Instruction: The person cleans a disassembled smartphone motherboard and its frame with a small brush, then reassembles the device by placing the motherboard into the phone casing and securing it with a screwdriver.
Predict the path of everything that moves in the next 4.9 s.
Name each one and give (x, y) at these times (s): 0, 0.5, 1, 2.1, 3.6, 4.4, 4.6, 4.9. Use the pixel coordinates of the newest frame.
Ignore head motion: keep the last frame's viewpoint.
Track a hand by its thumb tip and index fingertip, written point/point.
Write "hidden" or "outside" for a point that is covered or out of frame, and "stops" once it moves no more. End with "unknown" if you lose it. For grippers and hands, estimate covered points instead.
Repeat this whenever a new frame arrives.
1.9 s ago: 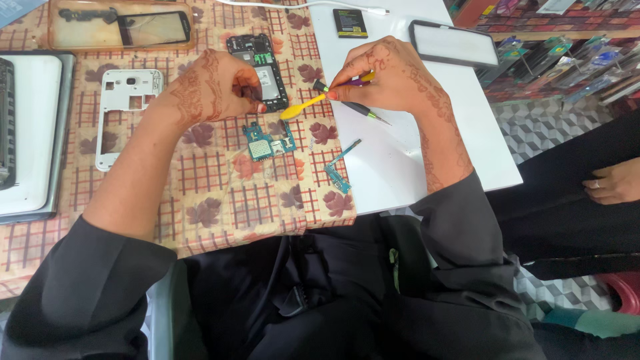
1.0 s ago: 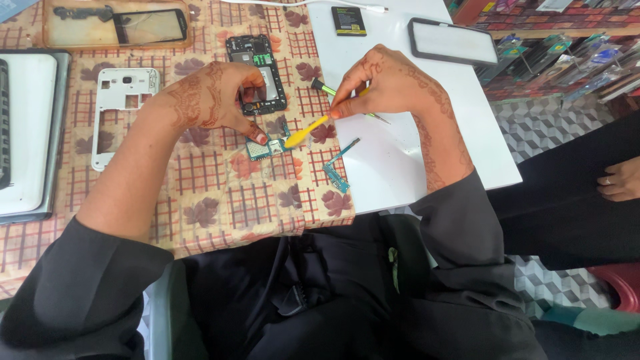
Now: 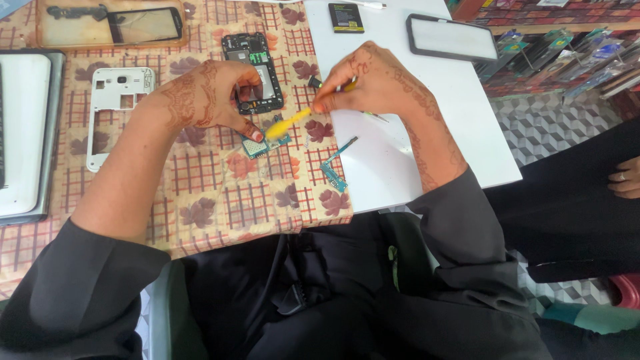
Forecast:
yellow and purple toothbrush: (312, 109) (314, 108) (325, 116) (307, 127) (291, 126) (288, 124) (286, 123) (284, 108)
left hand: (254, 145)/(249, 100) (254, 144)/(250, 98) (255, 144)/(252, 98) (255, 142)/(252, 97) (250, 141)/(252, 94) (232, 150)/(251, 93) (230, 159)/(251, 95) (226, 154)/(253, 95)
right hand: (319, 111)/(319, 96) (322, 112)/(322, 96) (334, 118)/(334, 102) (318, 131)/(314, 116) (301, 133)/(294, 115) (296, 131)/(293, 115) (296, 129)/(291, 113) (295, 115)/(292, 101)

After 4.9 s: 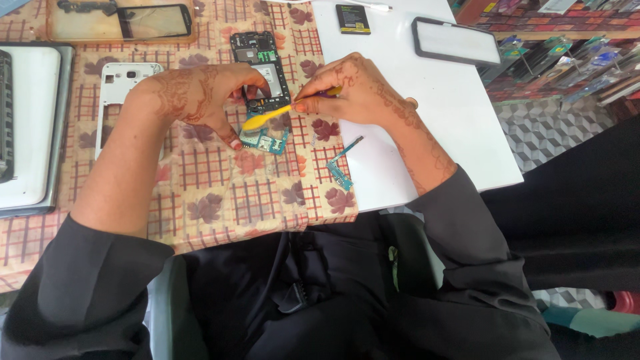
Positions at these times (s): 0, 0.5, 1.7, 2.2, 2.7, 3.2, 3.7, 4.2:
yellow and purple toothbrush: (291, 107) (290, 121) (284, 112) (297, 96) (295, 109) (302, 89) (319, 37) (324, 25)
blue-green phone motherboard: (262, 139) (261, 138) (260, 140) (260, 141) (260, 141) (260, 140) (259, 132) (261, 111)
left hand: (232, 151)/(260, 93) (231, 149)/(259, 92) (235, 151)/(257, 93) (243, 145)/(258, 94) (244, 144)/(259, 93) (241, 146)/(255, 97) (244, 150)/(260, 106) (259, 126)/(269, 91)
right hand: (302, 114)/(299, 100) (299, 128)/(297, 114) (291, 121)/(289, 108) (304, 103)/(308, 88) (303, 116)/(305, 103) (306, 95)/(312, 80) (324, 41)/(328, 31) (332, 32)/(337, 26)

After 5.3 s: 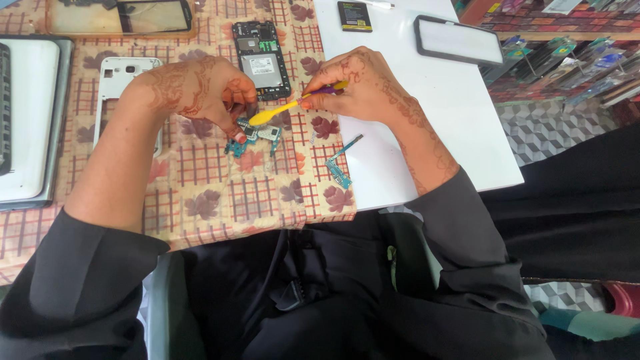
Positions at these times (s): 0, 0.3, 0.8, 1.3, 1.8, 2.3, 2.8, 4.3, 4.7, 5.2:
yellow and purple toothbrush: (298, 102) (297, 109) (304, 99) (322, 109) (305, 114) (293, 115) (268, 122) (276, 105) (297, 102) (280, 110)
left hand: (239, 144)/(240, 119) (238, 143)/(241, 118) (239, 143)/(239, 119) (239, 143)/(243, 119) (240, 143)/(243, 118) (239, 128)/(243, 105) (237, 124)/(244, 106) (233, 157)/(248, 108) (229, 155)/(234, 117) (229, 155)/(234, 119)
right hand: (306, 110)/(309, 95) (304, 115)/(307, 100) (312, 104)/(315, 88) (330, 113)/(330, 94) (313, 119)/(313, 101) (302, 120)/(300, 103) (276, 129)/(275, 114) (285, 114)/(285, 100) (305, 109)/(304, 94) (289, 118)/(287, 104)

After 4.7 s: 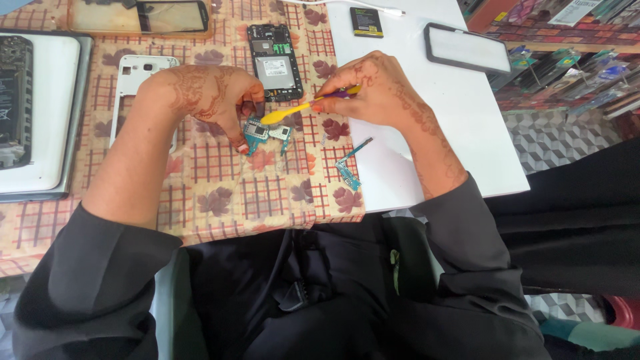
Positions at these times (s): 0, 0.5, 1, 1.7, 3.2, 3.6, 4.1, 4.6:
yellow and purple toothbrush: (310, 103) (293, 111) (320, 50) (300, 88) (316, 67) (323, 72) (322, 66) (322, 66)
blue-green phone motherboard: (266, 133) (266, 132) (258, 124) (241, 75) (227, 80) (226, 76) (225, 71) (224, 71)
black smartphone frame: (275, 63) (275, 63) (275, 63) (274, 68) (285, 108) stops
left hand: (240, 153)/(246, 116) (241, 153)/(246, 118) (245, 148)/(247, 120) (227, 69)/(218, 47) (214, 97)/(209, 55) (214, 93)/(209, 52) (235, 94)/(210, 27) (221, 107)/(204, 31)
right hand: (317, 110)/(317, 95) (302, 119)/(300, 105) (317, 81)/(316, 53) (319, 94)/(293, 78) (317, 80)/(318, 66) (319, 83)/(332, 68) (321, 77)/(335, 71) (322, 78)/(338, 74)

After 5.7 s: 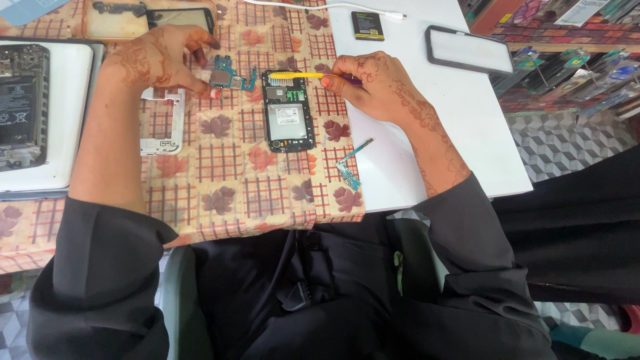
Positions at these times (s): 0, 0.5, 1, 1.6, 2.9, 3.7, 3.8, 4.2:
yellow and purple toothbrush: (322, 76) (323, 81) (322, 77) (310, 88) (302, 81) (315, 70) (327, 68) (305, 74)
blue-green phone motherboard: (229, 77) (231, 77) (232, 77) (250, 79) stops
left hand: (210, 100)/(214, 45) (221, 97)/(213, 48) (225, 97)/(214, 47) (266, 131)/(271, 71) (264, 133)/(266, 78) (264, 132)/(266, 72) stops
right hand: (326, 84)/(336, 82) (326, 84)/(337, 82) (329, 85)/(335, 76) (321, 99)/(314, 85) (313, 94)/(311, 80) (321, 80)/(320, 65) (333, 77)/(332, 63) (312, 86)/(310, 70)

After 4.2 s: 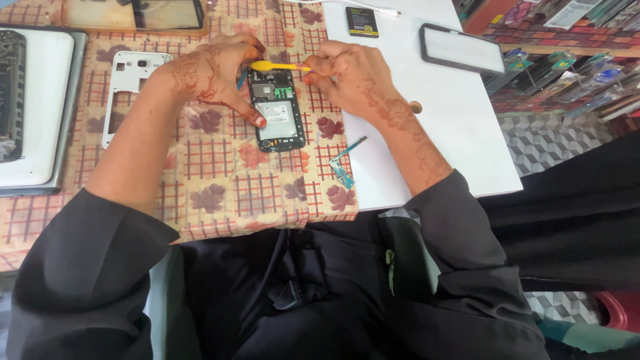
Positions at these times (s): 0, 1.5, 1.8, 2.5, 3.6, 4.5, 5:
yellow and purple toothbrush: (301, 68) (303, 65) (331, 60) (321, 66) (320, 70) (318, 77) (325, 73)
right hand: (308, 81)/(306, 64) (314, 73)/(306, 63) (339, 68)/(333, 58) (333, 74)/(322, 61) (332, 77)/(325, 63) (327, 86)/(320, 72) (331, 77)/(327, 66)

